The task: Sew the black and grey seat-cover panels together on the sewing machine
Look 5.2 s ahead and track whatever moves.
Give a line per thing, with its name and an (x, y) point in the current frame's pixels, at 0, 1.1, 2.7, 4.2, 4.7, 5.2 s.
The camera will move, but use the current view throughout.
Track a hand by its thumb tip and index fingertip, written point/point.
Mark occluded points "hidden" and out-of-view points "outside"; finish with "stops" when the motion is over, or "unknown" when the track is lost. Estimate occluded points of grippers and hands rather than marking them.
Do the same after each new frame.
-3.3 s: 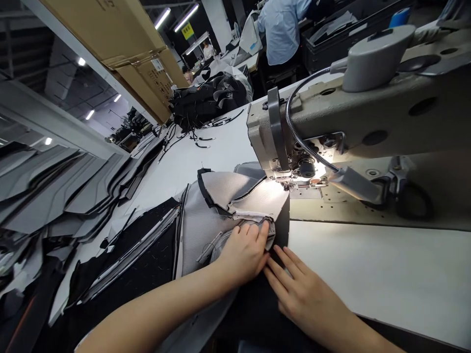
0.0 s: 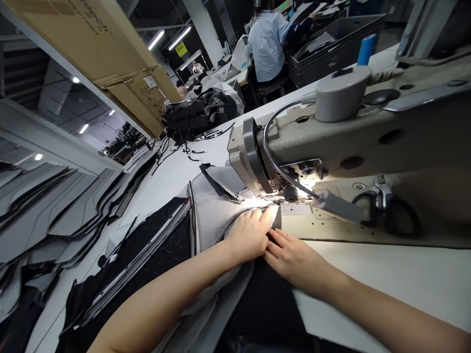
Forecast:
black and grey seat cover with orange stripe: (193, 245) (193, 236) (199, 222) (199, 238) (202, 235) (200, 230)
right hand: (272, 257)/(262, 250) (278, 250)/(264, 237) (271, 279)/(253, 260) unknown

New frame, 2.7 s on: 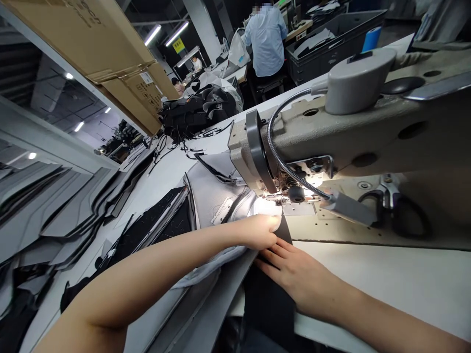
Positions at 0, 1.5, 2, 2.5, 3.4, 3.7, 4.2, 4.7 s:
black and grey seat cover with orange stripe: (197, 224) (198, 240) (201, 237) (199, 231) (185, 274) (186, 267) (186, 245) (182, 234)

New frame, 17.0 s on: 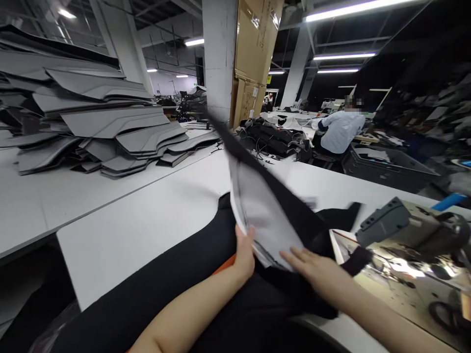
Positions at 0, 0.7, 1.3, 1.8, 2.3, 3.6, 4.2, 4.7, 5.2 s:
black and grey seat cover with orange stripe: (217, 279) (266, 263) (268, 301) (271, 273) (285, 293) (302, 292) (301, 291) (300, 299) (309, 314)
grey and black panel with white lining: (265, 211) (231, 203) (232, 214) (229, 213) (282, 226) (289, 229) (288, 229) (291, 230) (286, 235)
left hand: (254, 231)/(249, 220) (228, 175)/(228, 171) (298, 235)/(298, 218) (287, 206)/(288, 205) (339, 270)/(341, 254) (363, 290)/(366, 264) (357, 284)/(365, 264) (361, 289)/(366, 281) (363, 288)/(364, 277)
right hand: (309, 267)/(286, 254) (351, 278)/(324, 260) (341, 312)/(327, 312) (339, 278)/(329, 251) (331, 268)/(323, 250) (367, 310)/(352, 297) (374, 308)/(358, 296) (367, 326)/(354, 311) (374, 329)/(357, 309)

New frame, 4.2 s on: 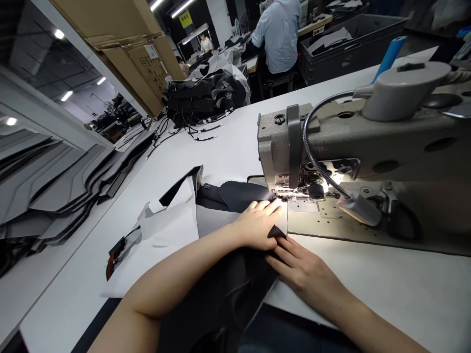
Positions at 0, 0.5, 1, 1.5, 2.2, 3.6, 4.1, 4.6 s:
black and grey seat cover with orange stripe: (217, 279) (218, 288) (230, 295) (226, 281) (220, 273) (243, 312) (215, 213) (208, 311)
grey and black panel with white lining: (183, 227) (182, 229) (185, 233) (187, 225) (190, 219) (209, 269) (209, 286) (193, 216)
left hand: (273, 239)/(284, 210) (274, 245)/(281, 231) (283, 237)/(284, 225) (273, 229)/(274, 216) (259, 218)/(268, 197) (253, 236)/(241, 231) (248, 250)/(243, 252) (251, 246)/(270, 217)
right hand: (280, 263)/(267, 257) (274, 286)/(261, 277) (283, 283)/(267, 271) (280, 275)/(268, 263) (282, 266)/(271, 245) (291, 261)/(282, 237) unknown

